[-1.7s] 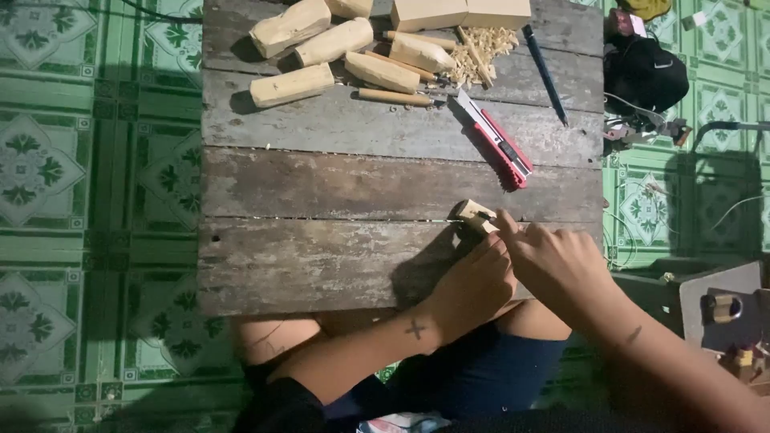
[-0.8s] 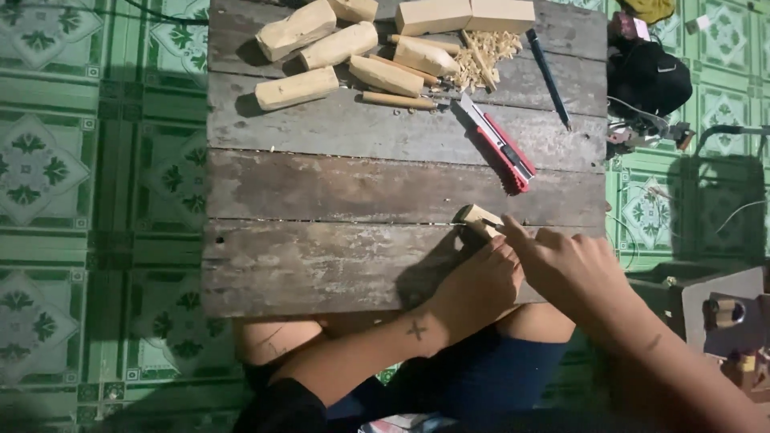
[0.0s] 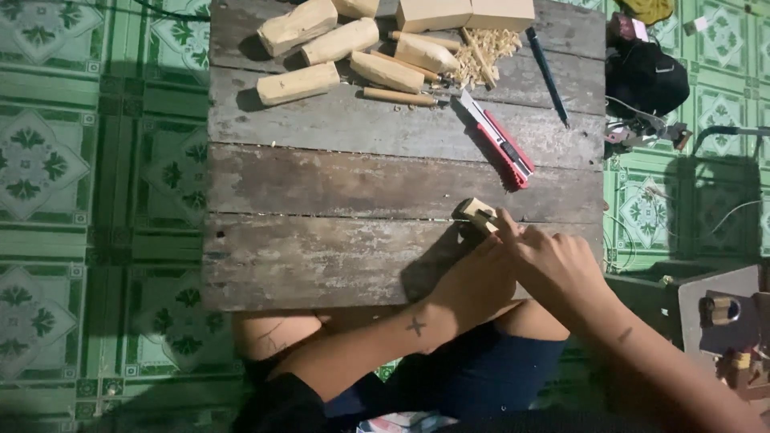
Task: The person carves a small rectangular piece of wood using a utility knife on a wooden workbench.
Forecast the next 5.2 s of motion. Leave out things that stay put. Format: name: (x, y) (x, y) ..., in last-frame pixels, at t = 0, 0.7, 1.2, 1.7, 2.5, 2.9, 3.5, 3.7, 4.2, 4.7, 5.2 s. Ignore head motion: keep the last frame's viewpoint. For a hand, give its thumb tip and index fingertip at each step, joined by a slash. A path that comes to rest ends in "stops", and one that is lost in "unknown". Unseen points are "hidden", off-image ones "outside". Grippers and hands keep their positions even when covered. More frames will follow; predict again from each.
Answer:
small whittled wood block: (484, 219) (483, 222) (491, 212) (510, 216) (449, 165) (476, 163) (466, 160) (480, 152) (468, 156) (470, 156) (462, 155)
wood-handled narrow gouge: (496, 221) (531, 217) (560, 214) (549, 216) (546, 214) (527, 186) (492, 173) (487, 177) (487, 172) (483, 165) (476, 162)
left hand: (531, 298)/(503, 268) (537, 303)/(505, 279) (519, 255)/(515, 249) (522, 238)/(506, 191) (471, 172)/(465, 164) (495, 174)/(492, 149) (449, 115)/(459, 158) (472, 113)/(480, 170) (486, 144)/(470, 168) (474, 127)/(475, 165) (460, 123)/(464, 175)
right hand: (530, 249)/(505, 209) (516, 232)/(493, 197) (560, 228)/(557, 193) (551, 226)/(549, 202) (547, 230)/(548, 198) (530, 206)/(534, 171) (495, 200)/(503, 160) (488, 198)/(487, 165) (490, 190)/(491, 168) (484, 181)/(484, 159) (477, 184)/(475, 156)

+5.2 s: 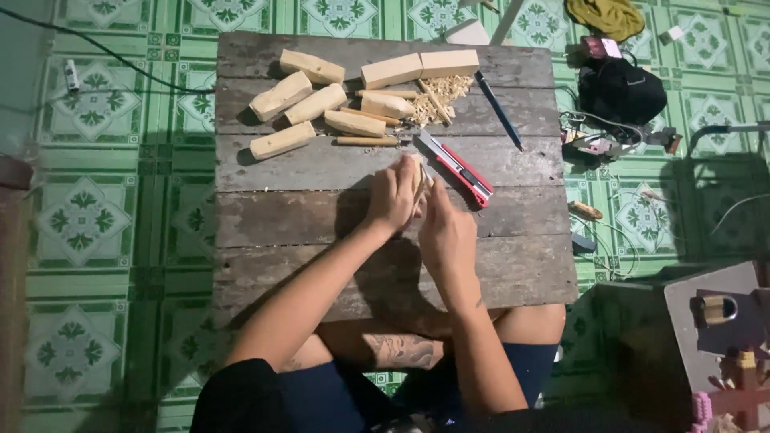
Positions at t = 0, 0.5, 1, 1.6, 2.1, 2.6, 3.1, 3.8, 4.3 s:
small whittled wood block: (415, 179) (407, 180) (416, 179) (413, 178) (411, 178) (426, 176) (456, 233) (435, 201) (418, 181)
wood-handled narrow gouge: (430, 184) (422, 191) (427, 184) (431, 171) (422, 185) (482, 134) hidden hidden hidden
wood-handled angled carving chisel: (371, 142) (371, 142) (371, 142) (371, 142) (371, 142) (371, 142) (371, 142) (420, 139) (474, 150)
left hand: (406, 154)/(422, 196) (387, 146)/(410, 178) (414, 154)/(419, 190) (400, 148)/(415, 185) (389, 144)/(421, 181) (434, 166)/(429, 197) (472, 243)/(455, 241) (446, 205)/(440, 219) (432, 171)/(435, 156)
right hand: (433, 202)/(429, 179) (425, 208)/(424, 179) (430, 199)/(429, 176) (435, 190)/(429, 166) (425, 204)/(424, 175) (487, 147)/(477, 131) (441, 148)/(438, 130) (430, 137)/(432, 121) (471, 156)/(469, 136)

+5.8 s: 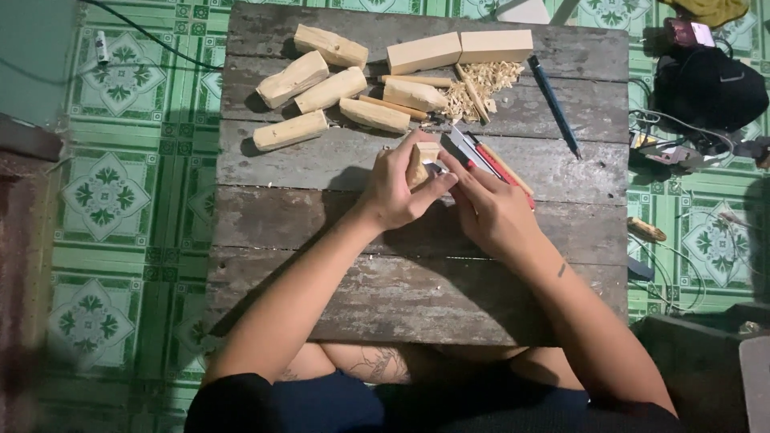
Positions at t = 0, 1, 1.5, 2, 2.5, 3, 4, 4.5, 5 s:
small whittled wood block: (421, 164) (418, 163) (417, 162) (415, 159) (420, 161) (386, 152) (399, 159) (420, 160) (424, 152)
red utility knife: (491, 168) (491, 168) (491, 168) (491, 168) (491, 168) (491, 168) (484, 160) (500, 150) (474, 173)
left hand: (453, 177)/(437, 161) (456, 178)/(436, 158) (455, 170)/(436, 157) (452, 175)/(437, 153) (454, 166)/(436, 154) (400, 127)/(404, 123) (414, 148)/(412, 127) (444, 165)/(445, 136) (466, 178)/(449, 154)
right hand: (456, 183)/(437, 154) (450, 181)/(434, 165) (448, 174)/(438, 160) (444, 185)/(431, 179) (455, 170)/(442, 151) (458, 178)/(442, 152) (469, 166)/(474, 142) (475, 150)/(488, 106) (458, 182)/(462, 158)

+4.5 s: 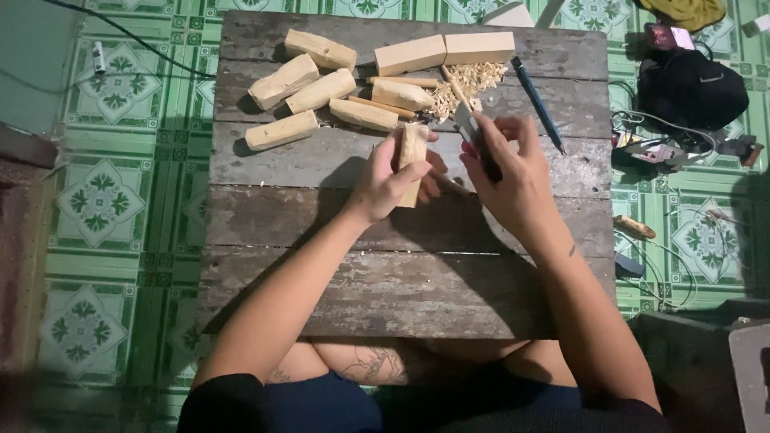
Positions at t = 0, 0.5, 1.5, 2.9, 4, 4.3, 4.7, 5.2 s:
small whittled wood block: (411, 165) (415, 156) (409, 151) (418, 150) (414, 147) (419, 151) stops
red utility knife: (484, 148) (461, 173) (463, 162) (457, 173) (460, 165) (454, 174) (458, 169) (461, 166)
left hand: (434, 168)/(435, 141) (455, 180)/(439, 159) (449, 154)/(419, 152) (452, 172)/(433, 139) (447, 161)/(418, 145) (449, 175)/(438, 140) (452, 169)/(432, 146) (451, 157)/(427, 149)
right hand: (464, 154)/(474, 112) (449, 187)/(453, 163) (450, 169)/(470, 161) (448, 184)/(467, 171) (450, 176)/(473, 167) (451, 179)/(470, 169) (450, 176)/(472, 166) (454, 180)/(478, 172)

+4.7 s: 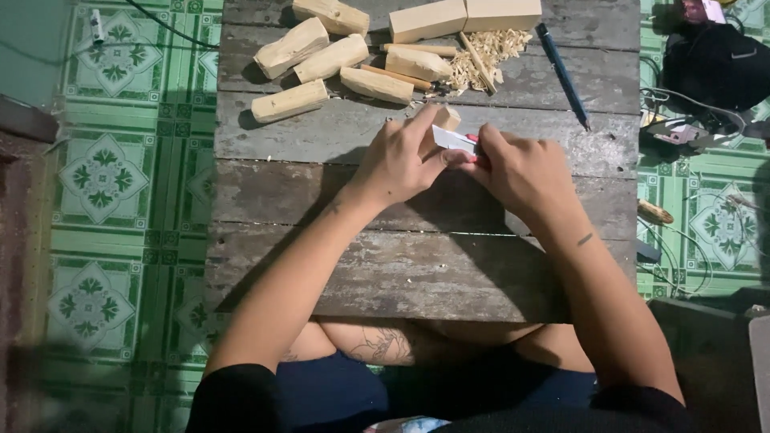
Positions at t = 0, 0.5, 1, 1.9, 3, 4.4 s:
left hand: (471, 151)/(451, 125) (470, 138)/(445, 128) (475, 143)/(439, 128) (470, 143)/(436, 139) (470, 159)/(447, 133) (469, 156)/(449, 127)

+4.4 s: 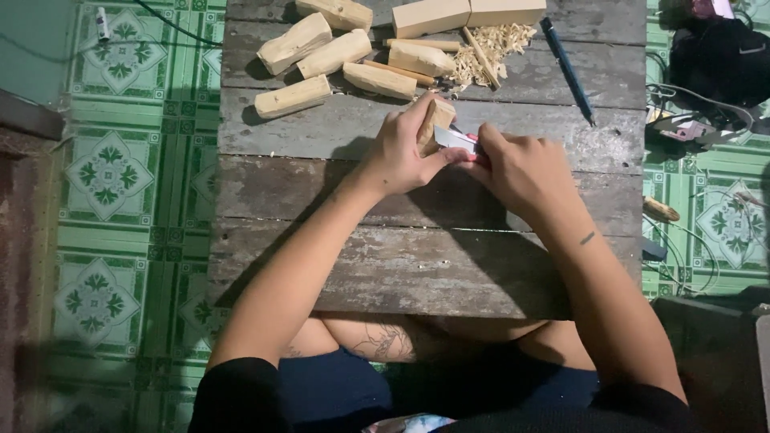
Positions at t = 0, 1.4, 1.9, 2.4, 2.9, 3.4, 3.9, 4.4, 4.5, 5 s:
small whittled wood block: (434, 125) (435, 131) (435, 132) (433, 129) (379, 105) (412, 235) (414, 224) (420, 239) (431, 242) (434, 240)
wood-handled narrow gouge: hidden hidden hidden (489, 158) (489, 158) (489, 138) (468, 236) (430, 242) (418, 249) (421, 249)
red utility knife: (482, 148) (483, 145) (489, 139) (531, 106) (527, 104) (520, 106) stops
left hand: (470, 152)/(450, 122) (471, 150)/(451, 129) (475, 133)/(447, 126) (453, 126)/(441, 140) (387, 89)/(389, 104) (412, 219)/(400, 199) (439, 277)/(442, 257) (462, 279)/(460, 280) (472, 304)/(474, 266) (466, 293)/(478, 260)
right hand: (469, 165)/(492, 152) (470, 163)/(490, 138) (476, 151)/(503, 143) (520, 117)/(549, 101) (505, 105)/(514, 82) (492, 140)/(493, 126) (489, 240)/(473, 212) (476, 309)/(453, 240) (470, 303)/(434, 239) (474, 292)/(438, 231)

